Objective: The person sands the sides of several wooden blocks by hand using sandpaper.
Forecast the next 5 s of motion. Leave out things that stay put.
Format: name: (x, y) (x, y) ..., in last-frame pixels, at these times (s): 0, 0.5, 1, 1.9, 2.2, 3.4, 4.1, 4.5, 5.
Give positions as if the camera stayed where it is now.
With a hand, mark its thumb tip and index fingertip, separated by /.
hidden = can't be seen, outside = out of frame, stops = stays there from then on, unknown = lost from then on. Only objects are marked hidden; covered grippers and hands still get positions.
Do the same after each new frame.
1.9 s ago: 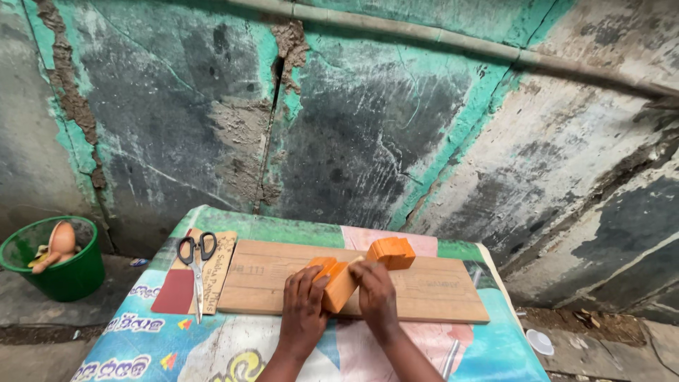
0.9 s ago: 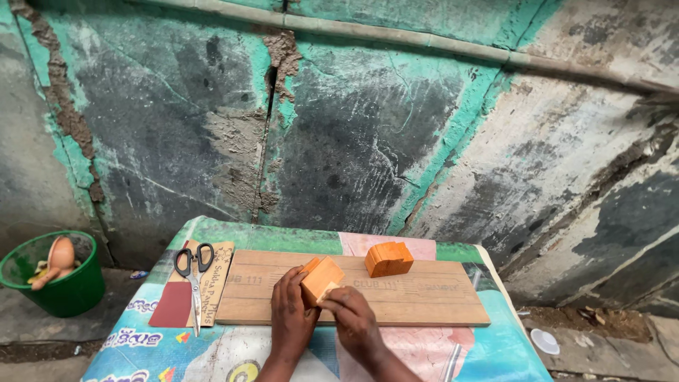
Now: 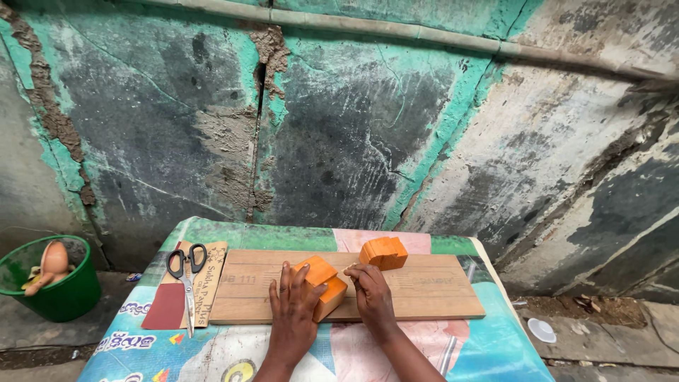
small folded sandpaper piece: (351, 268) (334, 284) hidden hidden hidden hidden hidden hidden (309, 309)
left hand: (315, 306)/(323, 286) (329, 310)/(289, 262) (326, 313)/(292, 268) stops
right hand: (353, 278)/(347, 271) (341, 290)/(335, 285) (332, 301)/(329, 292) (324, 304)/(317, 298) (335, 294)/(327, 288) (326, 314)/(318, 310) (344, 297)/(335, 291) (338, 301)/(330, 292) (322, 320)/(313, 318)

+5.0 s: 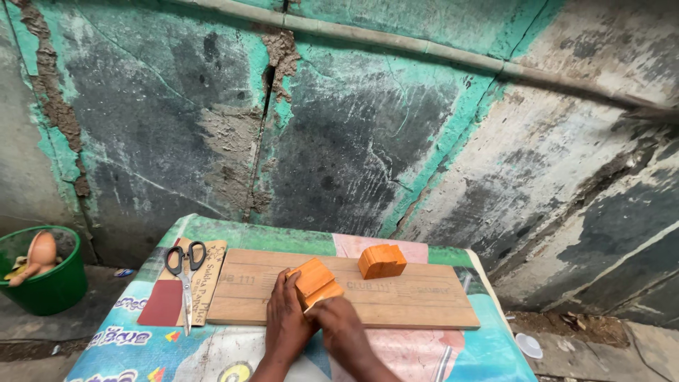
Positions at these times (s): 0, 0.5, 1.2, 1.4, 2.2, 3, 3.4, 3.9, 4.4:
small folded sandpaper piece: (311, 308) (318, 299) (328, 287) (331, 284) hidden (335, 281) (335, 287) (316, 314) (339, 289)
right hand: (324, 320)/(314, 317) (336, 300)/(332, 292) (325, 302)/(318, 297) (339, 294)/(331, 281) (325, 296)/(323, 300) (343, 285)/(338, 283) (340, 293)/(334, 289) (325, 317)/(320, 317) (343, 291)/(339, 288)

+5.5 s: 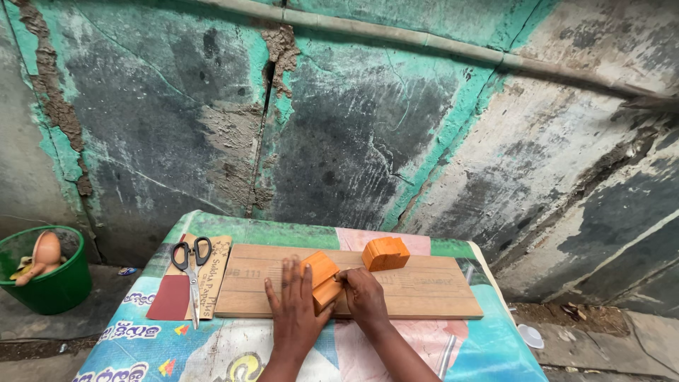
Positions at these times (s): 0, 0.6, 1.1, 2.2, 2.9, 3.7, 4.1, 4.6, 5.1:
small folded sandpaper piece: (339, 276) (340, 278) (339, 277) (339, 284) (314, 309) (352, 270) (336, 272) (344, 265) (331, 280)
left hand: (332, 305)/(306, 261) (349, 308)/(346, 294) (353, 317)/(349, 308) (300, 280)/(292, 264) (300, 280)/(291, 264) (330, 294)/(305, 272) (335, 305)/(300, 259) (337, 304)/(305, 267) (333, 304)/(301, 268)
right hand: (347, 281)/(341, 278) (346, 280)/(342, 276) (348, 280)/(343, 275) (344, 283)/(340, 277) (323, 322)/(315, 320) (357, 275)/(355, 262) (343, 282)/(334, 273) (353, 277)/(346, 270) (335, 290)/(330, 282)

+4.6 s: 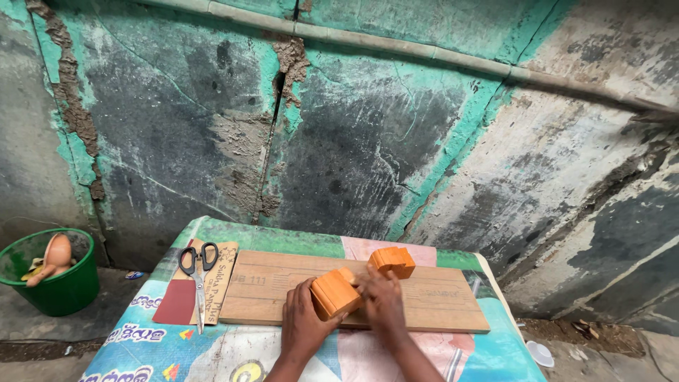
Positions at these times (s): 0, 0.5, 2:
small folded sandpaper piece: (351, 276) (337, 290) (328, 296)
right hand: (359, 288)/(353, 281) (342, 301)/(336, 293) (336, 308)/(330, 303)

